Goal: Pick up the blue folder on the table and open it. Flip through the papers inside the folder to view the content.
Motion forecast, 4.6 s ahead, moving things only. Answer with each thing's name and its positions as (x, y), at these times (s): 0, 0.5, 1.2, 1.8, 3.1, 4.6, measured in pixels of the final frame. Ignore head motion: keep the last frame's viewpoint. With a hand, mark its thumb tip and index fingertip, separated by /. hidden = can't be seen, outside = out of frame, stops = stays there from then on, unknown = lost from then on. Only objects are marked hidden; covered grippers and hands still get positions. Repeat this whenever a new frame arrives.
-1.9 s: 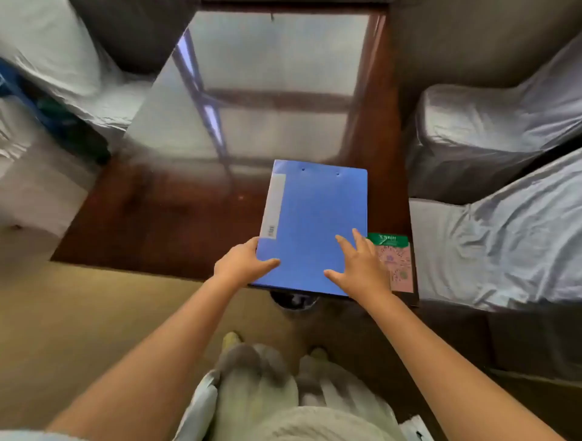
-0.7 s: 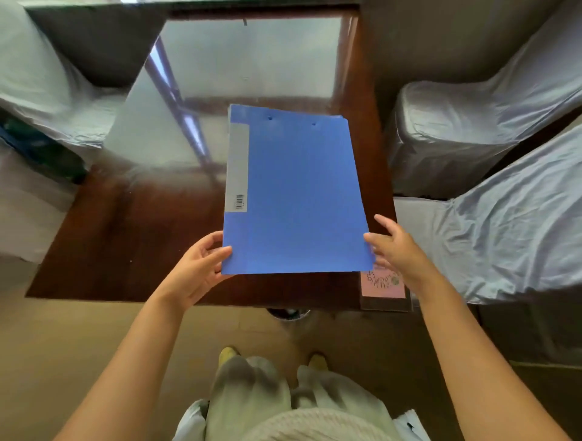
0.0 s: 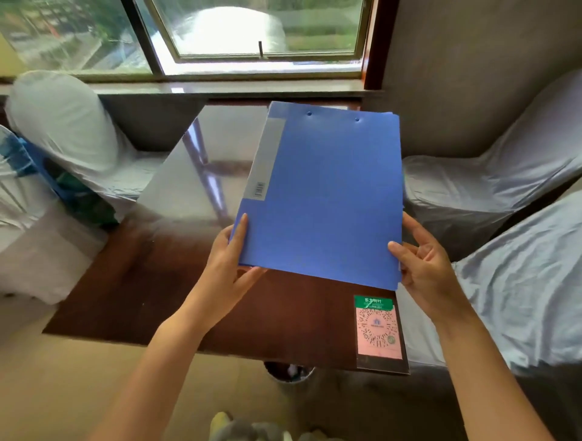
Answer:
blue folder: (323, 193) (323, 193) (270, 196) (267, 137) (263, 187) (272, 175)
orange-banded menu sheet: hidden (344, 222) (353, 201) (379, 164) (356, 182) (240, 174)
left hand: (261, 265)/(240, 208) (232, 227)/(249, 214) (253, 251)/(255, 233) (260, 235)/(247, 225) (273, 267)/(274, 260) (272, 265)/(267, 235)
right hand: (389, 242)/(392, 210) (393, 248)/(404, 208) (423, 255)/(428, 213) (424, 244)/(424, 218) (438, 230)/(433, 228) (441, 258)/(441, 208)

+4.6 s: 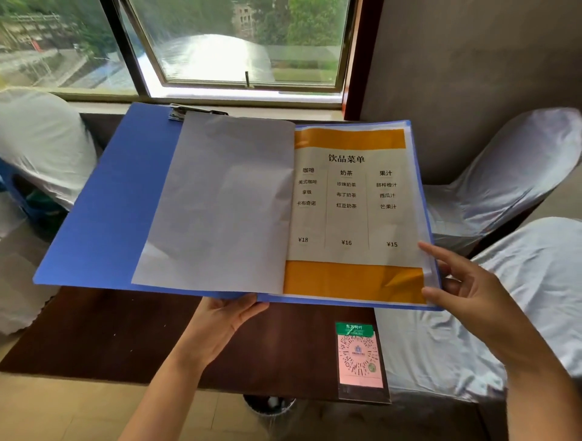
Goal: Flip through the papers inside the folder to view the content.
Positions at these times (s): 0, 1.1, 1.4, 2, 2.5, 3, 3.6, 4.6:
blue folder: (255, 207) (241, 196) (230, 201) (228, 202) (228, 198) (253, 206) (255, 201) (232, 210)
orange-banded menu sheet: (223, 205) (217, 192) (204, 197) (202, 196) (207, 194) hidden hidden hidden
bunch of drink menu pages: (353, 211) (346, 203) (337, 202) (330, 201) (323, 175) (242, 191) (231, 192) (202, 196)
left hand: (253, 296)/(248, 265) (254, 291)/(242, 269) (244, 291)/(232, 267) (245, 294)/(231, 272) (251, 294)/(240, 264) (267, 287)/(265, 266) (258, 289)/(244, 255) (206, 258)/(232, 253)
right hand: (415, 289)/(414, 242) (409, 238)/(405, 230) (419, 243)/(413, 233) (335, 268)/(393, 229) (319, 259)/(348, 210) (213, 280)/(212, 228) (424, 257)/(437, 221) (386, 277)/(389, 243)

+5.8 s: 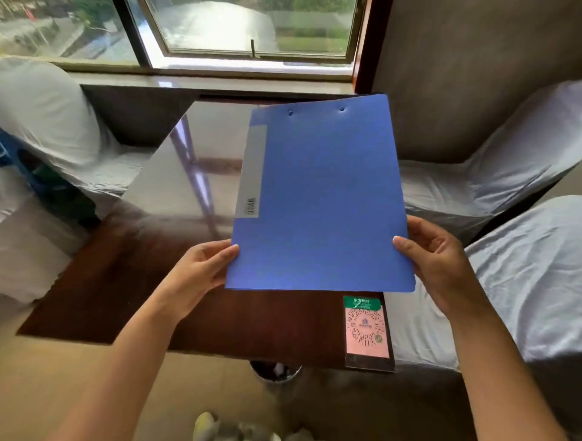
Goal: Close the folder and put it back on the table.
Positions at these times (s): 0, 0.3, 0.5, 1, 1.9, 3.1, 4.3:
blue folder: (320, 195) (296, 242) (285, 272) (285, 283) (284, 281) (290, 287) (291, 289)
left hand: (239, 246)/(253, 240) (230, 284)/(238, 275) (228, 310)/(235, 299) (231, 319)/(231, 309) (247, 365)/(255, 334) (250, 365)/(261, 340) (249, 367)/(261, 343)
right hand: (395, 237)/(387, 216) (350, 272)/(353, 263) (336, 301)/(337, 296) (333, 314)/(339, 311) (317, 372)/(317, 341) (326, 369)/(327, 346) (327, 370)/(329, 347)

